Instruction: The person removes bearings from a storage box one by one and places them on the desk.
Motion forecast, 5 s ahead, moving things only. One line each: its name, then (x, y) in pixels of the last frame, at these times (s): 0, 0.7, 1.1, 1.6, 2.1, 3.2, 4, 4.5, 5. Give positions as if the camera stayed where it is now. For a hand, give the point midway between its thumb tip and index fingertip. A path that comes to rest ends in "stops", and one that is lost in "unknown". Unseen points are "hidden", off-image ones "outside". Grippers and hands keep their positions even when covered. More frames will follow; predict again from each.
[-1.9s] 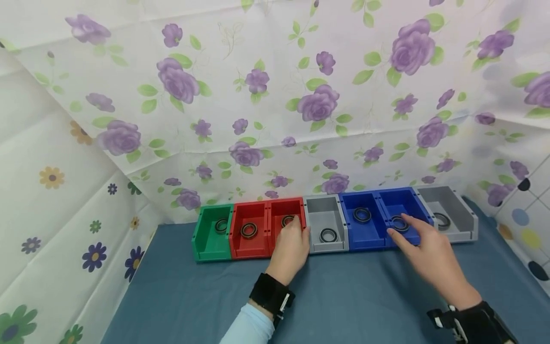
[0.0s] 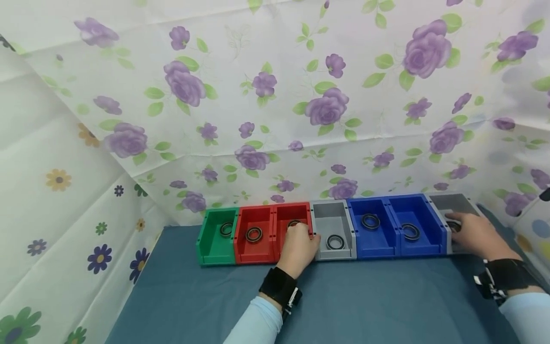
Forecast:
black and silver ring bearing: (453, 226) (452, 227) (452, 226) (455, 226) (476, 218) (464, 267) (457, 273) stops
right hand: (440, 222) (443, 226) (442, 226) (440, 222) (456, 216) (446, 265) (442, 270) (441, 268) (421, 226)

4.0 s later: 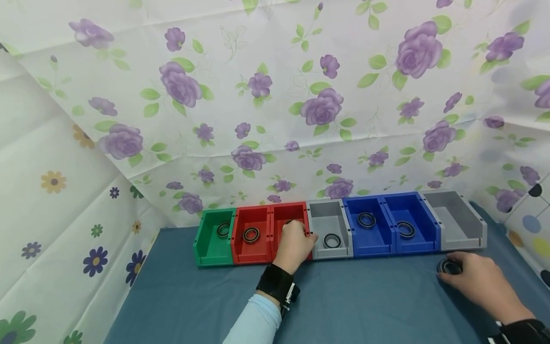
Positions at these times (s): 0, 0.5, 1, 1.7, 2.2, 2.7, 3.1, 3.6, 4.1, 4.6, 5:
black and silver ring bearing: (405, 228) (405, 228) (405, 228) (405, 228) (405, 228) (402, 228) (402, 228) (402, 228) (405, 224) (409, 212) (413, 205)
right hand: (436, 266) (435, 265) (415, 223) (393, 217) (391, 222) (391, 226) (393, 226) (393, 226) (394, 221) (397, 209) (398, 203)

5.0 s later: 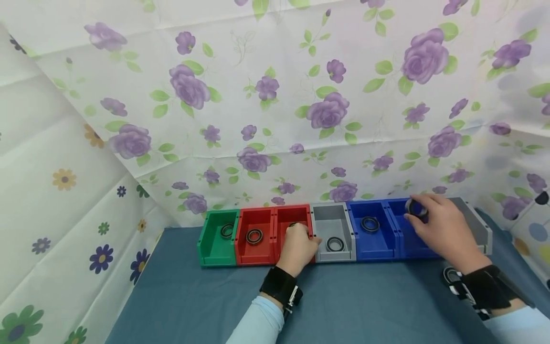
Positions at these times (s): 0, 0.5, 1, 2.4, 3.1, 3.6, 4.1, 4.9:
black and silver ring bearing: (418, 209) (426, 211) (433, 233) (423, 275) stops
right hand: (403, 207) (411, 209) (416, 232) (407, 272) (408, 274) (403, 259) (373, 232) (354, 225)

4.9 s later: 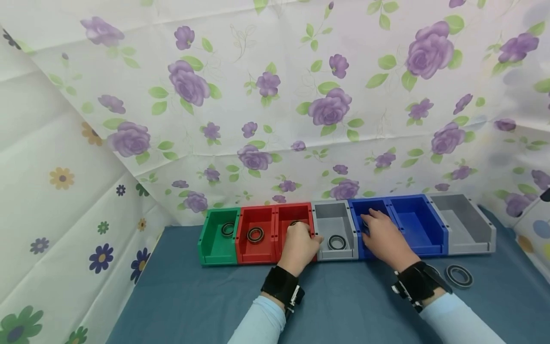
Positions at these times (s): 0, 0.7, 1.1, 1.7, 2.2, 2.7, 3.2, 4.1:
black and silver ring bearing: (369, 223) (369, 220) (370, 219) hidden hidden (364, 228) (370, 219) (394, 216)
right hand: (356, 223) (357, 223) (358, 222) (358, 228) (356, 228) (354, 225) (359, 214) (378, 215)

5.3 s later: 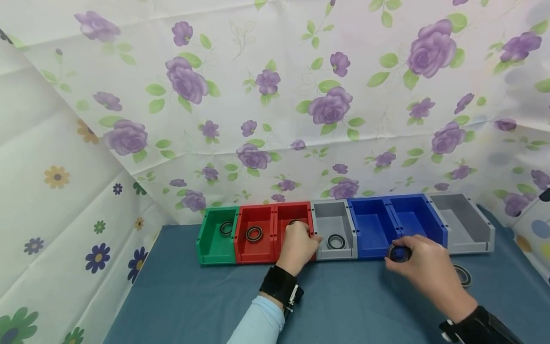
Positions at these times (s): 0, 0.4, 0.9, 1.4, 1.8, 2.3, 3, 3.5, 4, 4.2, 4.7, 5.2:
black and silver ring bearing: (400, 253) (397, 269) (395, 274) stops
black and silver ring bearing: (336, 242) (336, 242) (336, 242) (336, 242) (336, 242) (336, 242) (336, 242) hidden hidden hidden hidden (327, 231)
right hand: (383, 252) (382, 267) (382, 274) (381, 273) (374, 264) (344, 239) (317, 228) (316, 231) (320, 239) (321, 240) (321, 239) (320, 234)

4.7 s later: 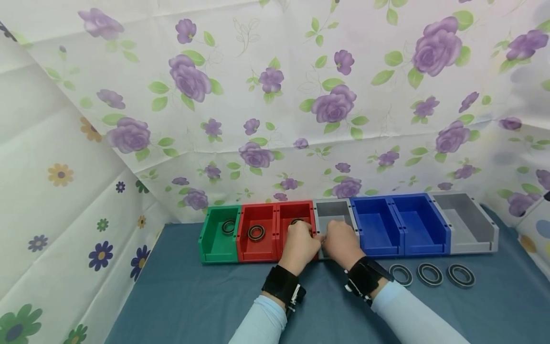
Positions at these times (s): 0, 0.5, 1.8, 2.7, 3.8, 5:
black and silver ring bearing: hidden (329, 231) (352, 214) (369, 228) (371, 273) (371, 277)
right hand: (323, 238) (322, 233) (339, 211) (352, 226) (359, 272) (359, 275)

